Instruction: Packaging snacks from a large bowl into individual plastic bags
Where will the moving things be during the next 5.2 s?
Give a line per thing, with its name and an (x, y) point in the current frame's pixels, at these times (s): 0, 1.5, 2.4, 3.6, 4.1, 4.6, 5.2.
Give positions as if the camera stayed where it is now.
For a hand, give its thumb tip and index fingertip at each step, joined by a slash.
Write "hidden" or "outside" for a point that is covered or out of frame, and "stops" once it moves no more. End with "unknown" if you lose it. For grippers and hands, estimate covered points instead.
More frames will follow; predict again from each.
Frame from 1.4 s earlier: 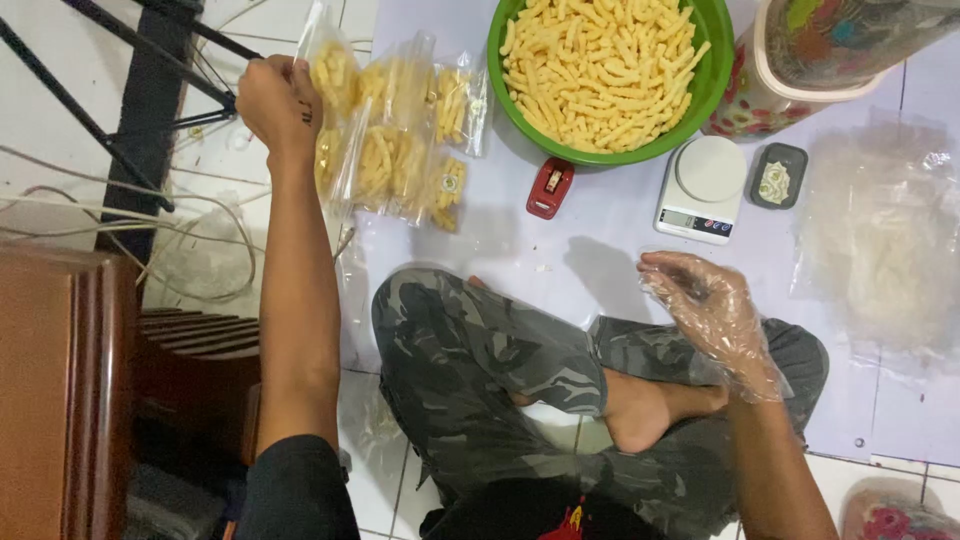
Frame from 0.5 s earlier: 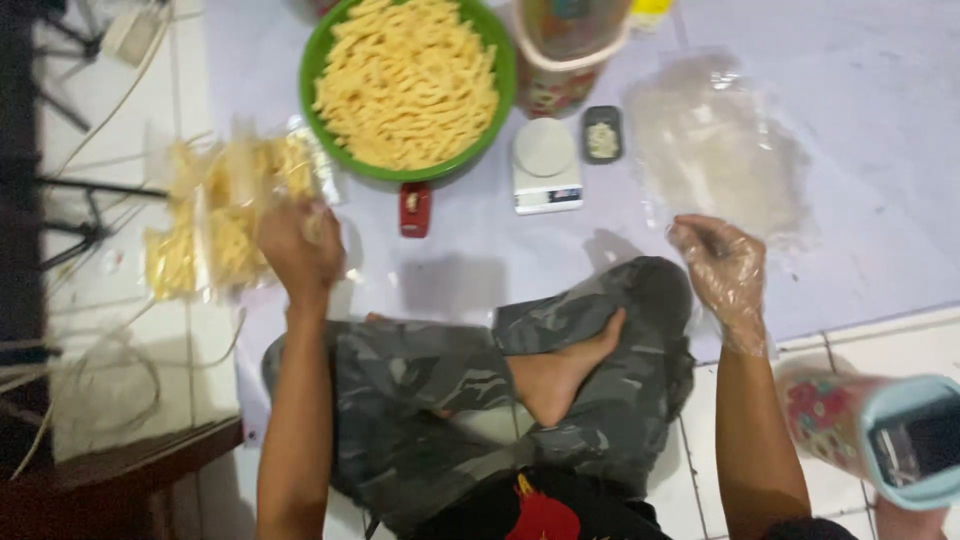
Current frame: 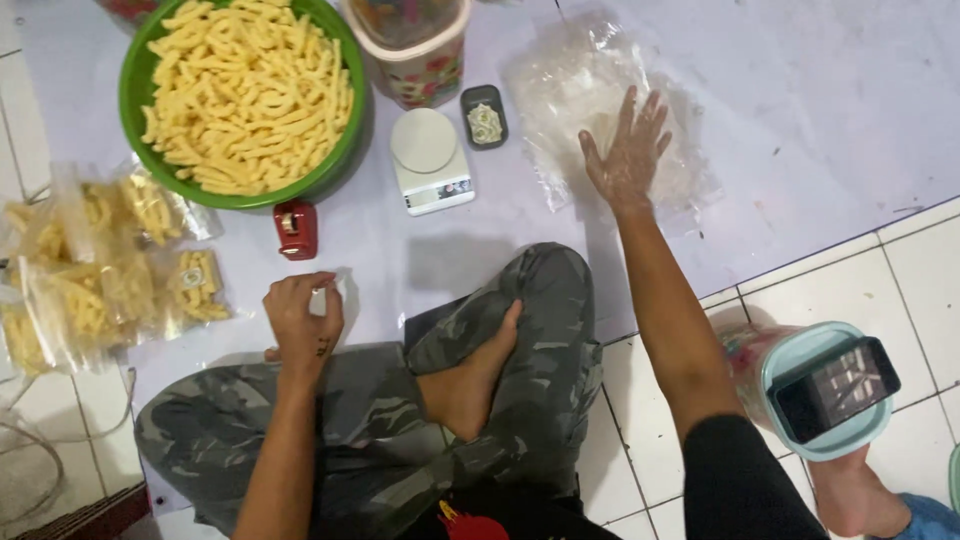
left hand: (329, 284)/(334, 279) (490, 356)/(479, 374) (351, 348)/(360, 287) (388, 331)/(406, 327) (383, 317)/(403, 332) (405, 319)/(410, 351) (391, 317)/(389, 333)
right hand: (582, 132)/(636, 86) (613, 214)/(480, 135) (583, 318)/(431, 224) (498, 449)/(390, 288) (458, 501)/(353, 315) (511, 448)/(383, 293) (531, 374)/(427, 225)

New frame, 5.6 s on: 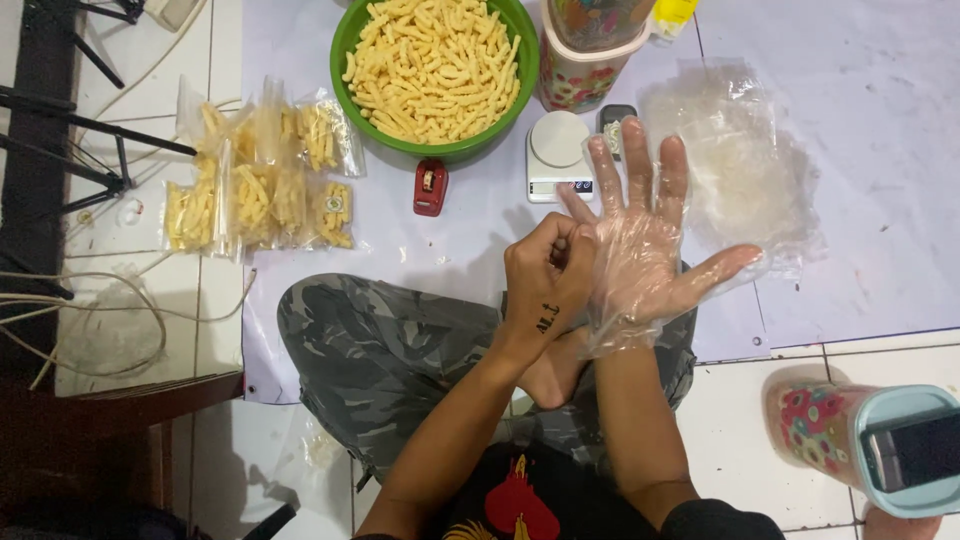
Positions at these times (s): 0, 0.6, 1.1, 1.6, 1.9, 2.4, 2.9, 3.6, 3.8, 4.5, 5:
left hand: (585, 231)/(577, 261) (553, 233)/(551, 258) (536, 206)/(518, 211) (550, 241)/(533, 257) (525, 216)/(518, 221) (549, 226)/(517, 263) (485, 221)/(485, 160) (506, 236)/(489, 182) (509, 238)/(457, 182) (602, 266)/(605, 265) (601, 296)/(561, 269)
right hand: (756, 252)/(674, 140) (744, 241)/(651, 133) (729, 244)/(639, 140) (698, 244)/(621, 141) (697, 249)/(607, 149) (641, 262)/(550, 170) (534, 222)/(448, 159) (494, 204)/(441, 196) (527, 223)/(512, 164) (576, 219)/(608, 170) (530, 156)/(628, 85)

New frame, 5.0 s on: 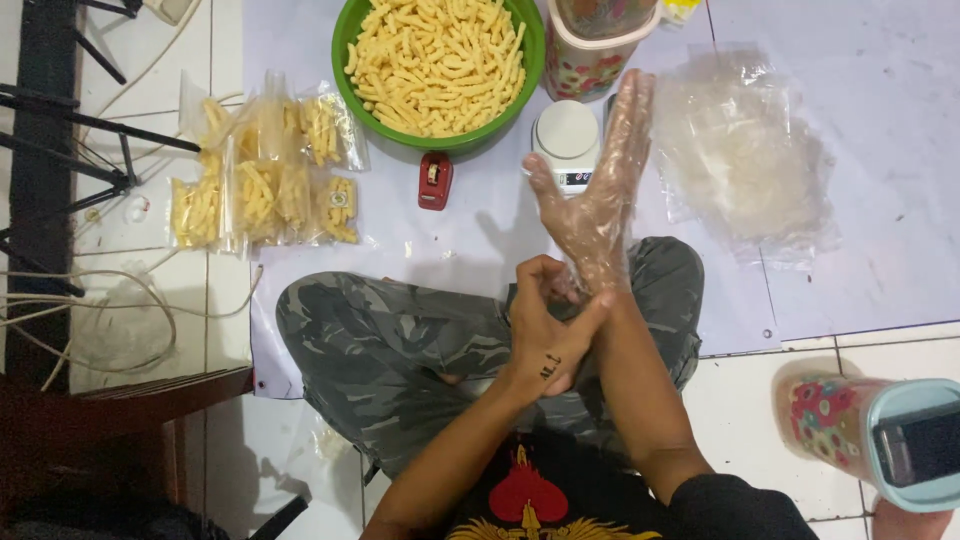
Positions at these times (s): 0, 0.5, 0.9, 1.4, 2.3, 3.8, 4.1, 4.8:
left hand: (605, 298)/(564, 269) (579, 280)/(574, 248) (582, 259)/(570, 269) (566, 245)/(568, 253) (595, 246)/(623, 241) (585, 320)/(564, 258) (568, 319)/(568, 314) (606, 234)/(669, 180)
right hand: (531, 155)/(633, 81) (520, 134)/(597, 60) (549, 115)/(622, 53) (557, 109)/(640, 47) (671, 119)/(680, 23) (791, 178)/(798, 143) (793, 132)/(808, 107) (675, 168)/(660, 169)

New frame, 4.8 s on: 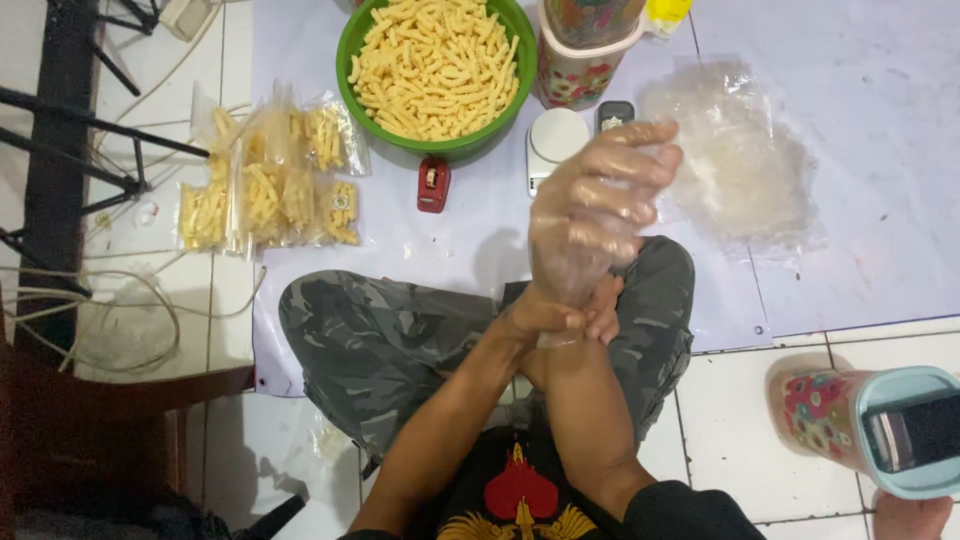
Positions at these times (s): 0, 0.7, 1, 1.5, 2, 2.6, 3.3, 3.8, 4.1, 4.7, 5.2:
clear plastic bag: hidden hidden hidden (727, 188) (652, 165) (514, 185) (468, 203) (440, 209) (444, 218) (425, 242) (410, 227)
left hand: (592, 200)/(649, 148) (645, 247)/(626, 212) (624, 281)/(606, 227) (533, 235)/(534, 232) (585, 172)/(580, 160) (467, 185)/(479, 194) (452, 204)/(446, 206) (455, 186)/(449, 221) (439, 224)/(430, 208) (402, 240)/(406, 223) (395, 219)/(395, 208)
right hand: (657, 146)/(641, 140) (556, 135)/(569, 180) (628, 138)/(633, 143) (742, 169)/(753, 153) (701, 161)/(667, 206) (565, 202)/(563, 201) (530, 202)/(552, 182) (458, 246)/(462, 214) (458, 235)/(461, 234) (436, 235)/(439, 223) (457, 96)/(460, 90)

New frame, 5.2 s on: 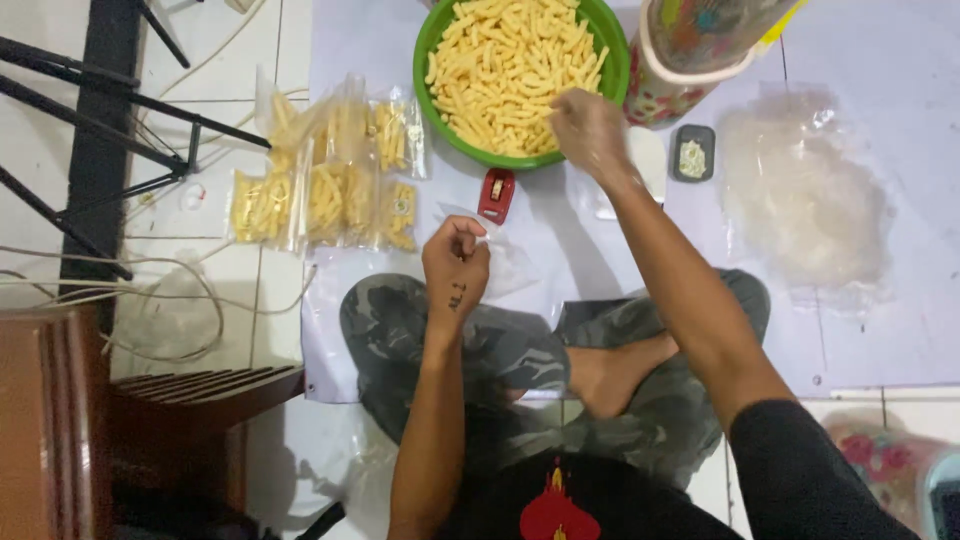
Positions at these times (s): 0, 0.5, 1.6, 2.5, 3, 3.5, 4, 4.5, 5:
clear plastic bag: (495, 258) (526, 249) (550, 99) (547, 126) (532, 146) (543, 140) (560, 143) (537, 139) (486, 74)
small pinch of yellow snack sticks: hidden (539, 105) (555, 65) (558, 87) (554, 162) (537, 173) (553, 163) hidden hidden
left hand: (478, 247)/(482, 238) (490, 230)/(490, 213) (528, 68)/(535, 37) (539, 85)/(543, 52) (476, 99)/(474, 91) (498, 148)/(502, 180) (564, 162)/(529, 119) (532, 161)/(502, 125) (447, 56)/(448, 55)
right hand: (549, 120)/(552, 113) (527, 141)/(528, 125) (586, 75)/(597, 74) (580, 102)/(558, 61) (562, 105)/(550, 103) (582, 108)/(566, 94) (556, 100)/(573, 110) (556, 102)/(543, 108) (543, 42)/(535, 16)

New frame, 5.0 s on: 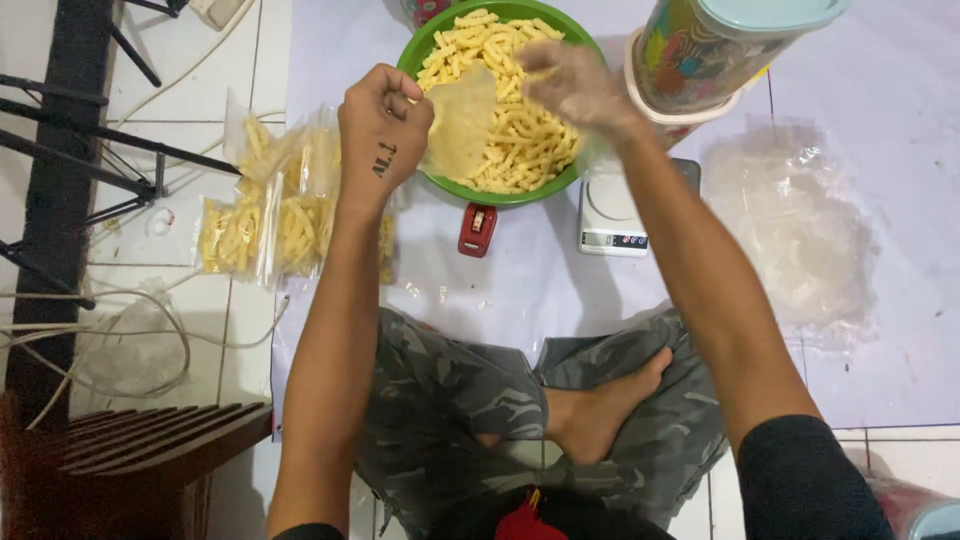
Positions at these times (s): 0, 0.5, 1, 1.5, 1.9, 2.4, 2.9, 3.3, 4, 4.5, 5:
clear plastic bag: (459, 123) (477, 96) (521, 98) (529, 88) (520, 88) (518, 103) (516, 102) (493, 100) (490, 102) (508, 104) (506, 104)
small bunch of yellow snack sticks: hidden (523, 138) (567, 44) (531, 62) (533, 73) (525, 54) (522, 90) hidden hidden hidden hidden
handful of yellow snack sticks: hidden hidden hidden hidden hidden hidden hidden hidden (537, 100) (583, 27) (543, 69)
left hand: (418, 104)/(419, 104) (447, 84)/(445, 79) (489, 73)/(486, 74) (502, 55)/(501, 59) (485, 57)/(486, 58) (487, 61)/(488, 63) (481, 58)/(484, 61) (463, 64)/(463, 66) (458, 65)/(458, 67) (485, 46)/(484, 52) (489, 52)/(491, 56)
right hand: (520, 90)/(512, 62) (517, 148)/(529, 146) (565, 67)/(566, 61) (532, 97)/(534, 68) (557, 93)/(542, 79) (525, 78)/(567, 66) (520, 36)/(518, 30) (537, 124)/(545, 105) (538, 118)/(529, 103) (561, 39)/(560, 31) (524, 83)/(524, 70)

